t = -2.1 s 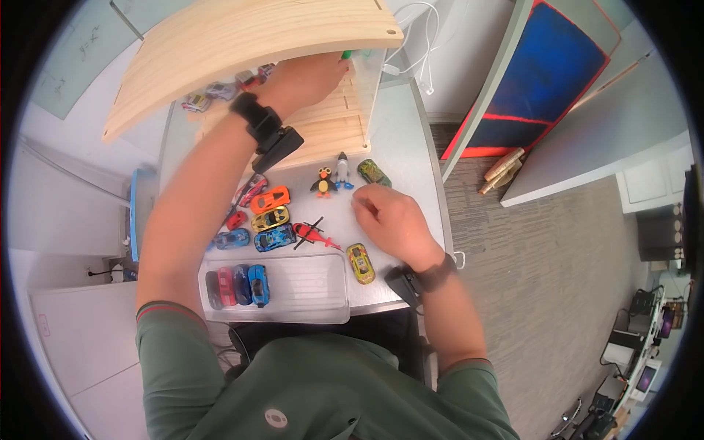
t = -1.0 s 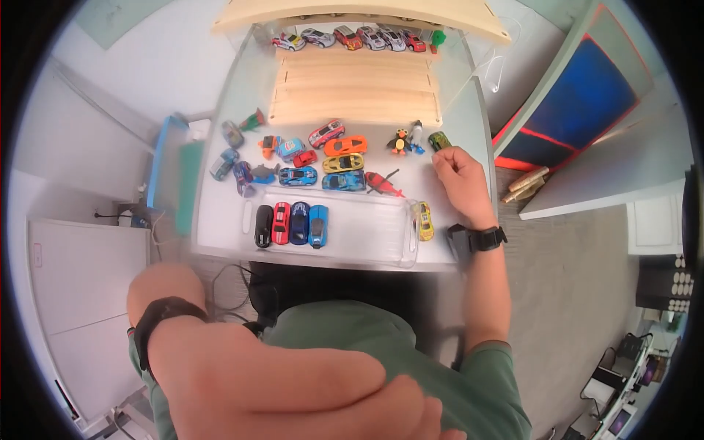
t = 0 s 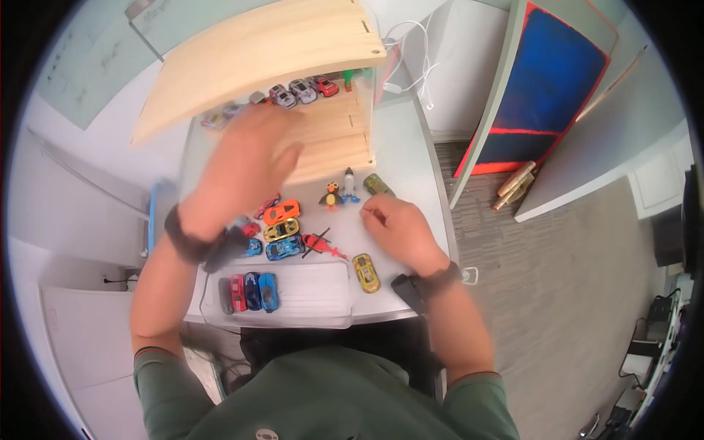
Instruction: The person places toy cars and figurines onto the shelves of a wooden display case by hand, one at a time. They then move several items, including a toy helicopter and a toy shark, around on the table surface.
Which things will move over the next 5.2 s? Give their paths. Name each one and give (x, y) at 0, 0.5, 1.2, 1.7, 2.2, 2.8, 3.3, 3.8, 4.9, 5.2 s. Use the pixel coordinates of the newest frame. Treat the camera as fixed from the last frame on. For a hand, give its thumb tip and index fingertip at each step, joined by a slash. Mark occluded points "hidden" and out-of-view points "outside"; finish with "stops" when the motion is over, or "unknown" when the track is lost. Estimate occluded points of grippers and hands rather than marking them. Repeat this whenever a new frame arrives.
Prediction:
left hand: (293, 153)/(300, 123) (330, 100)/(319, 72) (329, 99)/(319, 75) (329, 101)/(319, 77) (331, 101)/(323, 76) (334, 99)/(326, 74) (335, 97)/(324, 75) (333, 97)/(322, 75) (327, 106)/(316, 77) (305, 111)/(292, 81)

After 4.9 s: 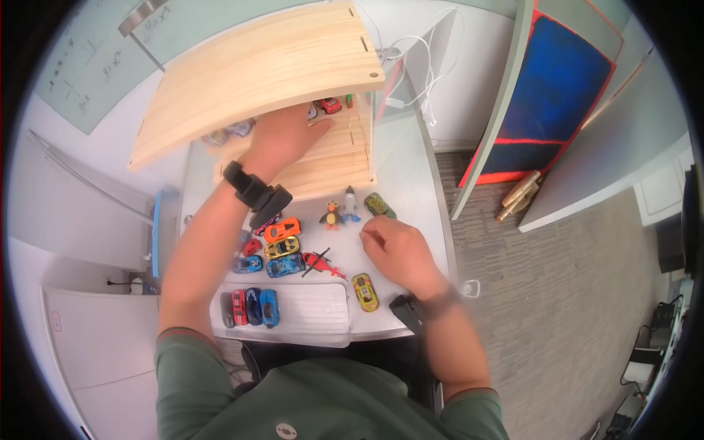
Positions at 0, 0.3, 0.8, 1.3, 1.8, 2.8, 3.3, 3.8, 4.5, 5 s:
left hand: (327, 123)/(316, 93) (305, 128)/(292, 96) (305, 123)/(296, 101) (308, 122)/(301, 102) (306, 124)/(304, 105) (311, 121)/(310, 98) (311, 121)/(310, 102) (312, 122)/(310, 102) (331, 115)/(331, 94) (333, 113)/(334, 98)

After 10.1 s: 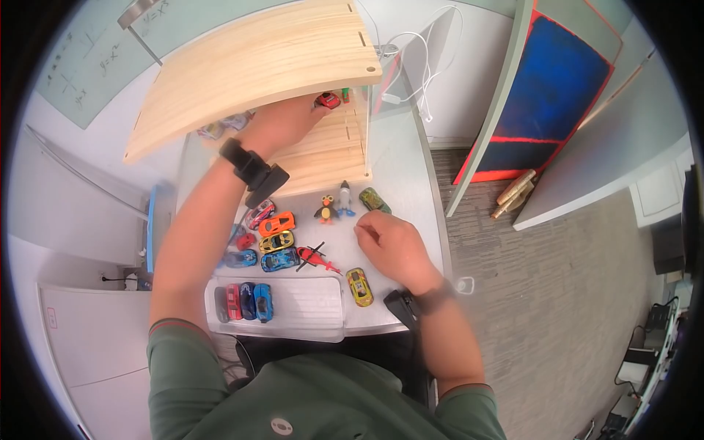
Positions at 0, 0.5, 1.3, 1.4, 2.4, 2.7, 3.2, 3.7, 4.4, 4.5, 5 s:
left hand: (326, 108)/(326, 91) (325, 109)/(325, 91) (323, 113)/(325, 89) (322, 113)/(325, 88) (325, 112)/(331, 91) (323, 113)/(329, 90) (327, 111)/(330, 91) (329, 110)/(330, 92) (310, 118)/(308, 91) (301, 120)/(296, 96) (274, 135)/(261, 132)

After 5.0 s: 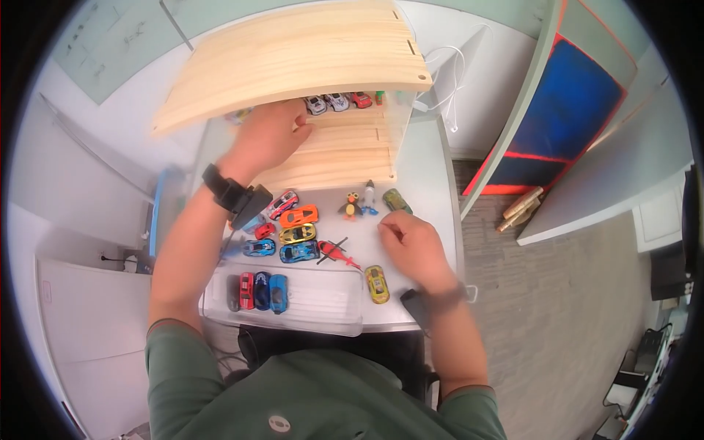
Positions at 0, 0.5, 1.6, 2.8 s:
left hand: (308, 128)/(295, 123) (296, 121)/(279, 121) (236, 232)/(226, 236) (289, 122)/(299, 93)

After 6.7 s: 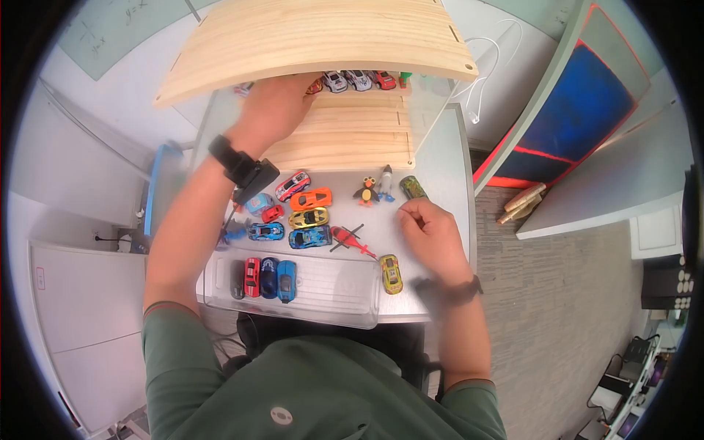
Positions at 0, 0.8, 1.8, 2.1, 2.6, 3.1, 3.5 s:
left hand: (311, 93)/(318, 69) (304, 98)/(313, 71) (196, 237)/(193, 236) (197, 239)/(192, 236) (205, 241)/(200, 240) (197, 244)/(195, 237) (187, 246)/(182, 228)

